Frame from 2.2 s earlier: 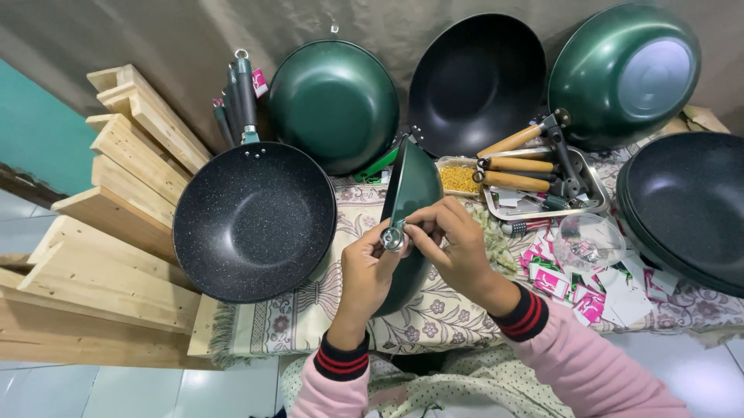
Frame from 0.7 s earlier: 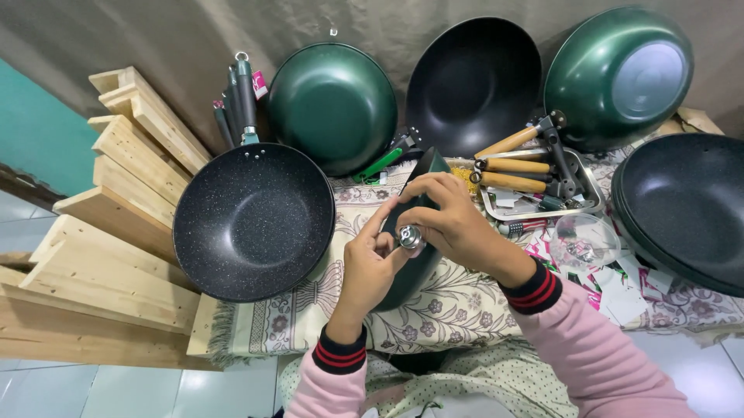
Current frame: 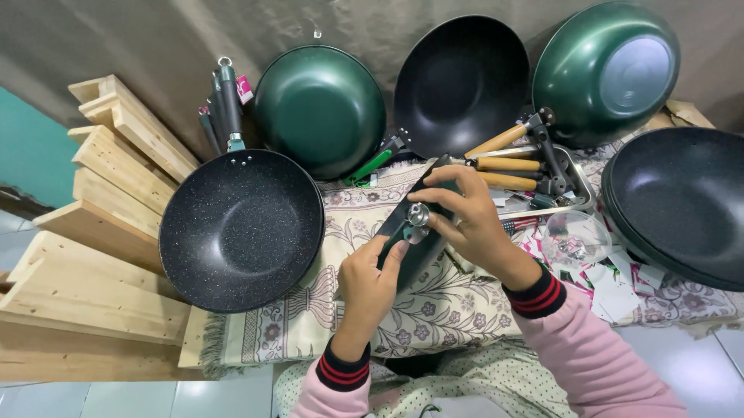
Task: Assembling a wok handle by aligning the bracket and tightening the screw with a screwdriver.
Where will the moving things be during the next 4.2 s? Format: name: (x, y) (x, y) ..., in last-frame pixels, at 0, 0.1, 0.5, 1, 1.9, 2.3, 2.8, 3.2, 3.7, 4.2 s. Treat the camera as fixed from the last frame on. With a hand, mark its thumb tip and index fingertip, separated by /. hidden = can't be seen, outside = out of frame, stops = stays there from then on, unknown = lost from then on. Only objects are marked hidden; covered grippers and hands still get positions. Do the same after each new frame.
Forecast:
green wok with black interior and metal handle bracket: (416, 232) (416, 222) (408, 215) (404, 213) (403, 215) (405, 218) (404, 244) stops
small silver screw: hidden hidden hidden hidden hidden hidden (375, 175) (361, 192) (358, 193) hidden
left hand: (402, 236)/(400, 256) (398, 234)/(398, 254) (380, 227)/(388, 251) (371, 224)/(382, 247) (372, 227)/(385, 249) (376, 227)/(385, 253) (385, 228)/(389, 260) (385, 229)/(388, 259) (383, 227)/(387, 257) (389, 238)/(395, 262)
right hand: (420, 209)/(411, 196) (436, 208)/(432, 185) (559, 218)/(558, 208) (577, 241)/(574, 239) (568, 241)/(579, 241) (523, 192)/(531, 187) (374, 177)/(372, 170) (363, 194)/(359, 184) (359, 195)/(356, 187) (388, 222)/(388, 225)

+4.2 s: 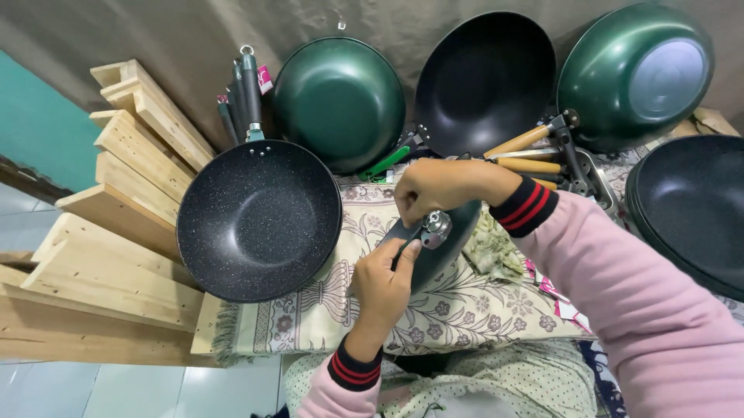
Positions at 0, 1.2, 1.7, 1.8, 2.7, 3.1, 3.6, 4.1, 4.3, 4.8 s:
green wok with black interior and metal handle bracket: (430, 242) (429, 249) (430, 249) (430, 247) (422, 212) (411, 211) (407, 213) (409, 212) stops
left hand: (411, 236)/(415, 261) (423, 243)/(424, 268) (423, 243)/(423, 267) (422, 242)/(425, 261) (407, 234)/(417, 226) (403, 237)/(399, 217) (398, 228)/(393, 216) (408, 229)/(396, 214) (411, 240)/(402, 217) (429, 243)/(414, 223)
right hand: (409, 219)/(409, 223) (429, 239)/(434, 245) (423, 236)/(433, 244) (424, 230)/(435, 239) (526, 166)/(520, 161) (595, 232)/(593, 230) (573, 249)/(571, 247) (575, 247)/(571, 248) (585, 247)/(575, 241) (453, 221)/(453, 214)

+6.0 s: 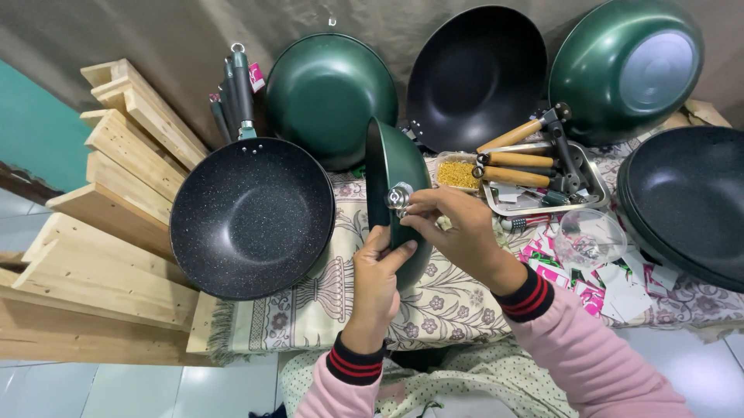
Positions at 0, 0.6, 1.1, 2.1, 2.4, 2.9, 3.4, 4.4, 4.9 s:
green wok with black interior and metal handle bracket: (398, 202) (399, 201) (399, 201) (404, 203) (406, 203) (406, 203) (409, 200) (468, 258) (438, 261)
left hand: (417, 243)/(413, 229) (412, 238)/(407, 228) (411, 239)/(406, 227) (417, 242)/(411, 231) (416, 242)/(408, 218) (419, 243)/(408, 221) (435, 239)/(426, 220) (412, 222)/(406, 184) (358, 235)/(354, 225)
right hand: (406, 212)/(407, 202) (410, 225)/(410, 224) (414, 222)/(409, 217) (410, 212)/(406, 210) (409, 215)/(409, 208) (408, 213)/(405, 209) (421, 210)/(424, 206) (524, 208)/(501, 174) (489, 210)/(475, 186)

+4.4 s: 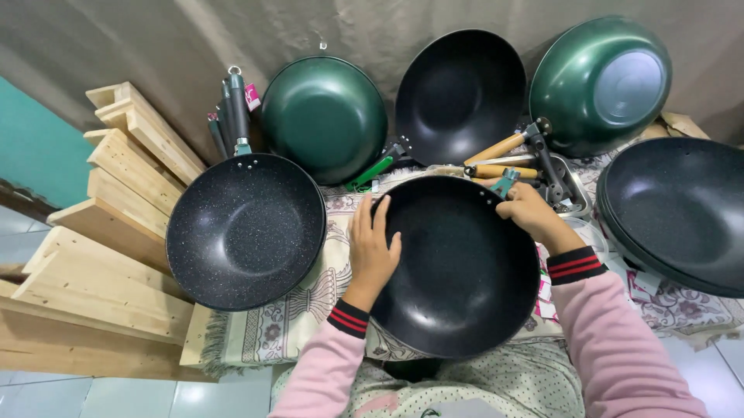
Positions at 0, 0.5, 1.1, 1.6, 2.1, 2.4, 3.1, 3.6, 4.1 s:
green wok with black interior and metal handle bracket: (449, 266) (425, 271) (422, 262) stops
screwdriver with stars-and-stripes handle: hidden hidden hidden hidden hidden hidden (519, 225) (565, 118) (414, 220)
left hand: (397, 233)/(388, 196) (348, 248)/(343, 239) (348, 247)/(344, 226) (447, 241)/(450, 224) (496, 254)/(499, 224) (490, 262)/(494, 233) (386, 251)/(385, 233) (374, 250)/(374, 237) (406, 224)/(404, 223)
right hand: (503, 218)/(480, 186) (473, 221)/(459, 198) (473, 216)/(475, 205) (516, 224)/(512, 219) (512, 235)/(507, 232) (507, 231)/(504, 230) (528, 242)/(523, 218) (581, 148)/(589, 145) (406, 242)/(416, 233)

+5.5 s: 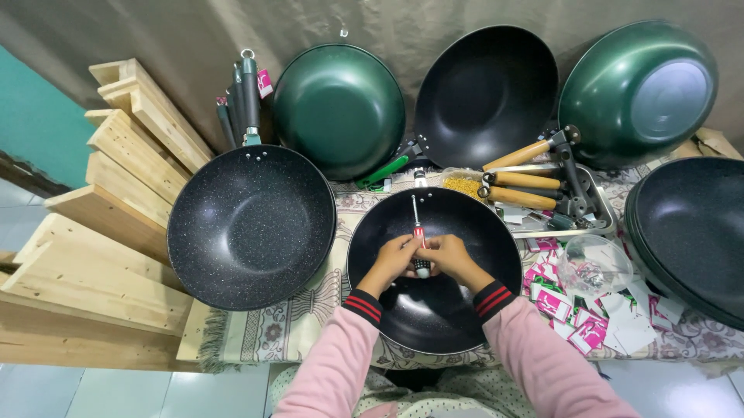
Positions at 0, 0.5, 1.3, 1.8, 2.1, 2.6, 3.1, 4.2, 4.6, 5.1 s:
left hand: (421, 238)/(418, 238) (429, 263)/(416, 239) (432, 271)/(413, 244) (430, 269)/(413, 242) (429, 271)/(410, 244) (429, 268)/(412, 245) (423, 258)/(412, 236) (427, 263)/(409, 244) (428, 265)/(410, 242) (423, 258)/(414, 240)

